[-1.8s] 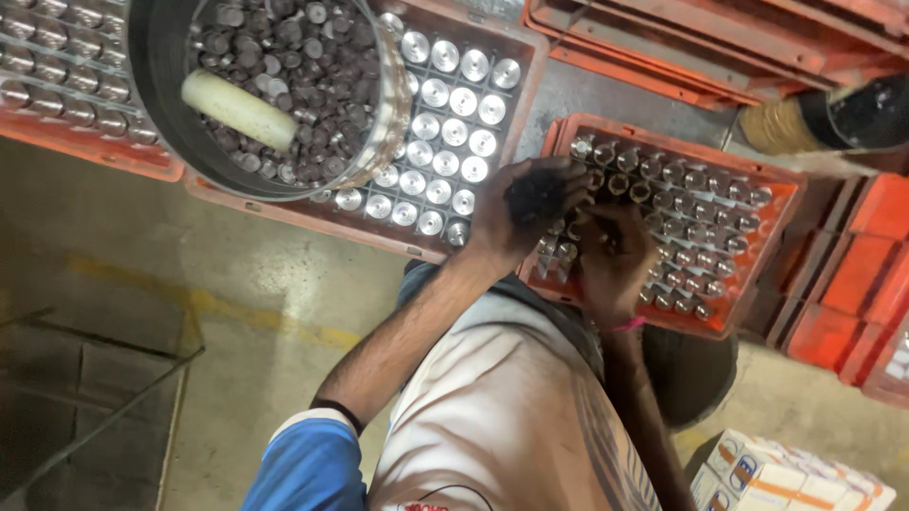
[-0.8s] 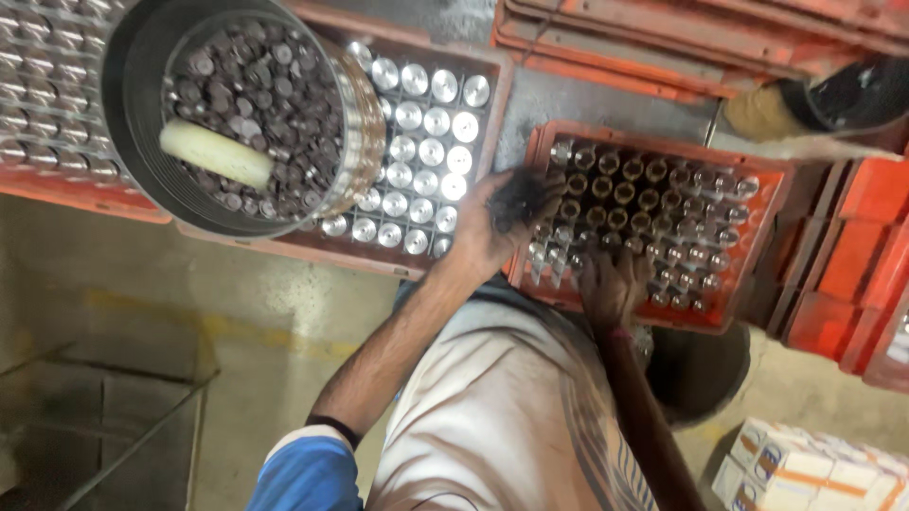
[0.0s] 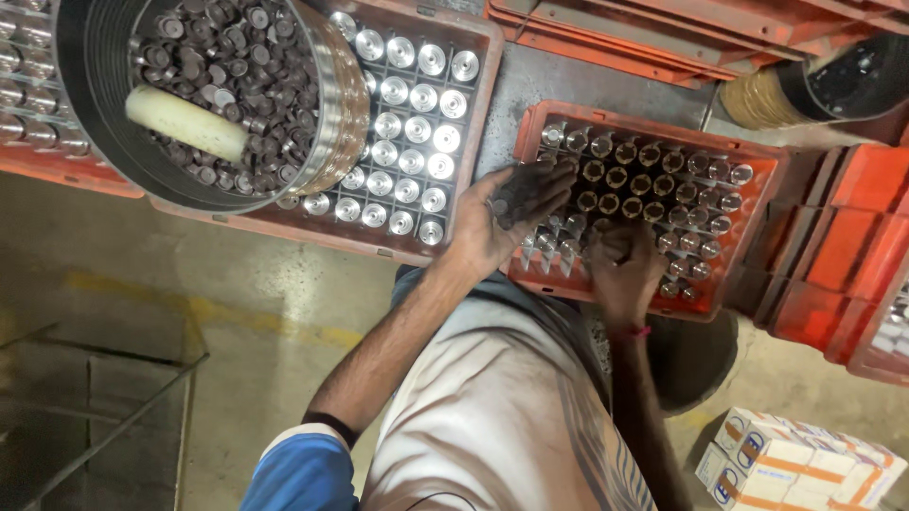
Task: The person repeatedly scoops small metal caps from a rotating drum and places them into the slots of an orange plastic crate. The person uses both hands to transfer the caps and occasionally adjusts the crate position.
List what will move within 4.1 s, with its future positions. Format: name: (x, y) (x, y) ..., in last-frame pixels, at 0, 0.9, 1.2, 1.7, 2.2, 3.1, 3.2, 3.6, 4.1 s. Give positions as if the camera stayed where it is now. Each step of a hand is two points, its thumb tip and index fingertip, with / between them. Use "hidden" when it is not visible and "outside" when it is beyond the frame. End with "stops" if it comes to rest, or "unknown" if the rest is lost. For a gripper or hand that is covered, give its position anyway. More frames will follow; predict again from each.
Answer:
handful of small dark metal caps: (520, 193) (519, 197) (517, 206) (527, 212) (532, 204) (519, 206) (513, 198) (518, 200) (520, 210)
left hand: (508, 171)/(548, 169) (509, 166)/(547, 161) (515, 172)/(542, 172) (529, 180)/(567, 179) (533, 172)/(577, 170) (525, 176)/(562, 174) (519, 168)/(555, 166) (520, 169)/(564, 161) (524, 181)/(570, 178)
right hand: (597, 238)/(603, 235) (556, 191)/(558, 181) (533, 187)/(538, 175) (626, 237)/(638, 229) (605, 217)/(609, 209) (638, 245)/(650, 240) (645, 253)/(651, 242) (570, 227)/(575, 214) (590, 239)/(600, 234)

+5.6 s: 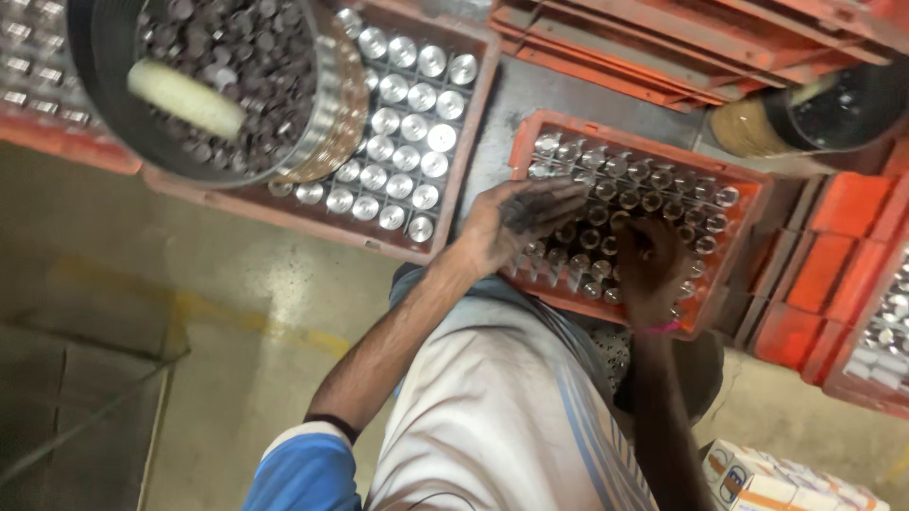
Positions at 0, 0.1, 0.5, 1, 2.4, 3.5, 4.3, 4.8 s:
handful of small dark metal caps: (523, 212) (522, 222) (527, 237) (540, 242) (574, 246) (538, 233) (494, 212) (496, 210)
left hand: (524, 180)/(566, 184) (527, 186)/(568, 194) (537, 208)/(572, 211) (552, 212)/(587, 218) (582, 215)/(610, 222) (546, 201)/(582, 204) (504, 171)/(547, 175) (509, 173)/(551, 178)
right hand: (617, 234)/(621, 228) (565, 230)/(571, 212) (552, 235)/(565, 229) (668, 258)/(683, 259) (673, 264)/(683, 261) (571, 238)/(578, 232) (521, 235)/(527, 227) (540, 240)/(542, 237)

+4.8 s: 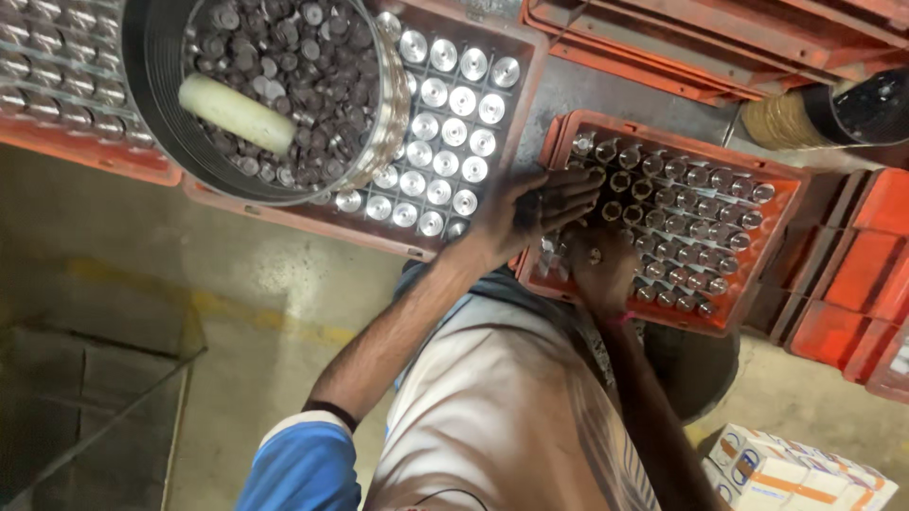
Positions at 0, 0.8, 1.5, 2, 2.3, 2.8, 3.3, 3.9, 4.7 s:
handful of small dark metal caps: (530, 210) (540, 209) (541, 206) (549, 203) (544, 206) (542, 206) (545, 206) (544, 210) (544, 223)
left hand: (544, 172)/(586, 177) (560, 172)/(599, 180) (557, 170)/(594, 176) (570, 165)/(614, 175) (564, 170)/(607, 184) (555, 159)/(594, 183) (560, 164)/(598, 182) (563, 169)/(604, 189) (567, 226)/(583, 206)
right hand: (571, 237)/(574, 235) (569, 260)/(582, 258) (584, 212)/(593, 202) (607, 255)/(613, 252) (589, 277)/(590, 267) (579, 206)/(580, 188) (602, 206)/(607, 194) (605, 269)/(616, 265) (581, 236)/(583, 217)

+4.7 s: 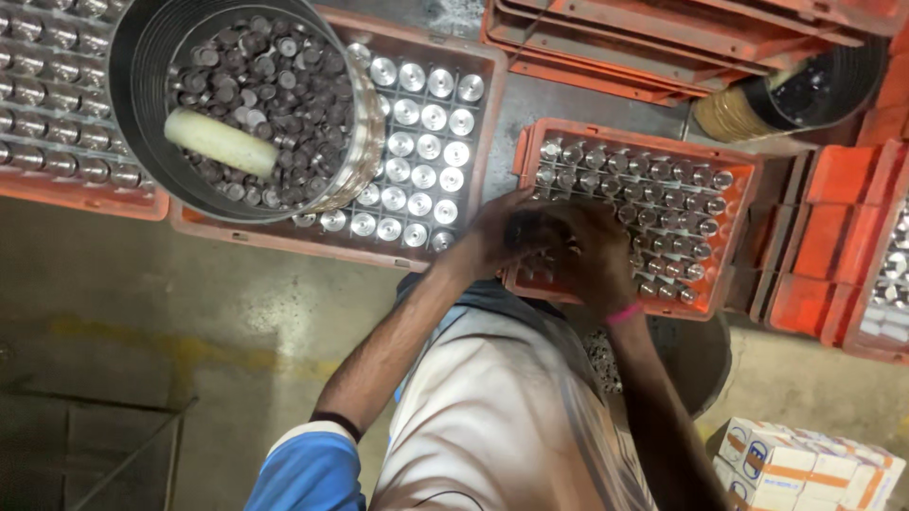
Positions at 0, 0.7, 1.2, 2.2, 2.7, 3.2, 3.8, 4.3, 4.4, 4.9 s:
left hand: (543, 228)/(557, 209) (533, 204)/(565, 221) (529, 203)/(557, 218) (537, 198)/(573, 211) (533, 198)/(569, 209) (531, 189)/(559, 200) (532, 194)/(566, 206) (530, 197)/(563, 211) (531, 195)/(564, 211) (537, 184)/(570, 204)
right hand: (557, 237)/(557, 218) (624, 268)/(634, 261) (610, 282)/(613, 270) (639, 259)/(644, 259) (621, 284)/(631, 271) (533, 228)/(537, 216) (655, 284)/(669, 287) (649, 275)/(661, 277) (643, 278)/(651, 277) (650, 256)/(640, 258)

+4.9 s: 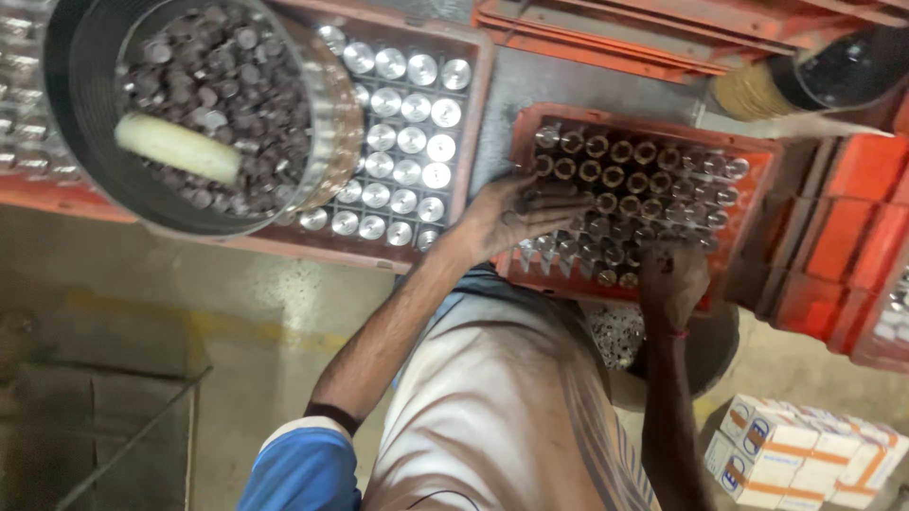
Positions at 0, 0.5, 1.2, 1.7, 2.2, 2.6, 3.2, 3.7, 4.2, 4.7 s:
handful of small dark metal caps: (520, 207) (513, 217) (498, 201) (428, 179) (438, 237) (436, 222) (418, 229) (402, 231) (400, 224) (563, 250)
left hand: (534, 170)/(570, 190) (530, 174)/(564, 190) (508, 156)/(552, 170) (411, 133)/(461, 126) (420, 188)/(454, 190) (421, 179)/(467, 173) (402, 192)/(448, 190) (388, 193)/(424, 195) (386, 188)/(416, 182) (558, 215)/(598, 217)
right hand: (655, 245)/(645, 247) (568, 216)/(571, 211) (684, 264)/(686, 259) (667, 241)/(667, 233) (513, 134)/(493, 167) (501, 144)/(486, 151) (502, 232)/(503, 218) (701, 275)/(712, 278) (688, 275)/(694, 270) (577, 277)/(583, 264)

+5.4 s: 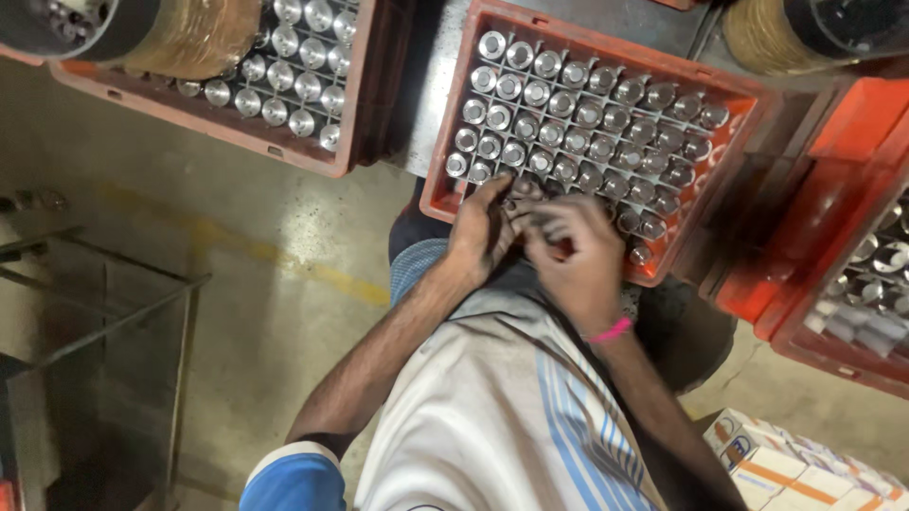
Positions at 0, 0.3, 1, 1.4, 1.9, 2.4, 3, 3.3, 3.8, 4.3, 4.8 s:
a few small dark metal caps: hidden hidden hidden hidden hidden hidden hidden hidden (420, 112) (556, 194) (554, 223)
left hand: (501, 182)/(519, 190) (521, 207)/(526, 199) (526, 232)/(543, 212) (524, 240)/(540, 225) (466, 191)/(470, 168) outside outside outside (406, 52)/(423, 41) (561, 160)/(577, 173) (569, 201)/(564, 218)
right hand: (536, 236)/(545, 216) (596, 244)/(607, 235) (561, 226)/(567, 225) (563, 217)/(571, 216) (610, 232)/(611, 225) (622, 219)/(627, 219) (618, 222)/(623, 222) (619, 219)/(624, 221) (616, 214)/(626, 208) (617, 244)/(624, 231) (616, 238)/(624, 233)

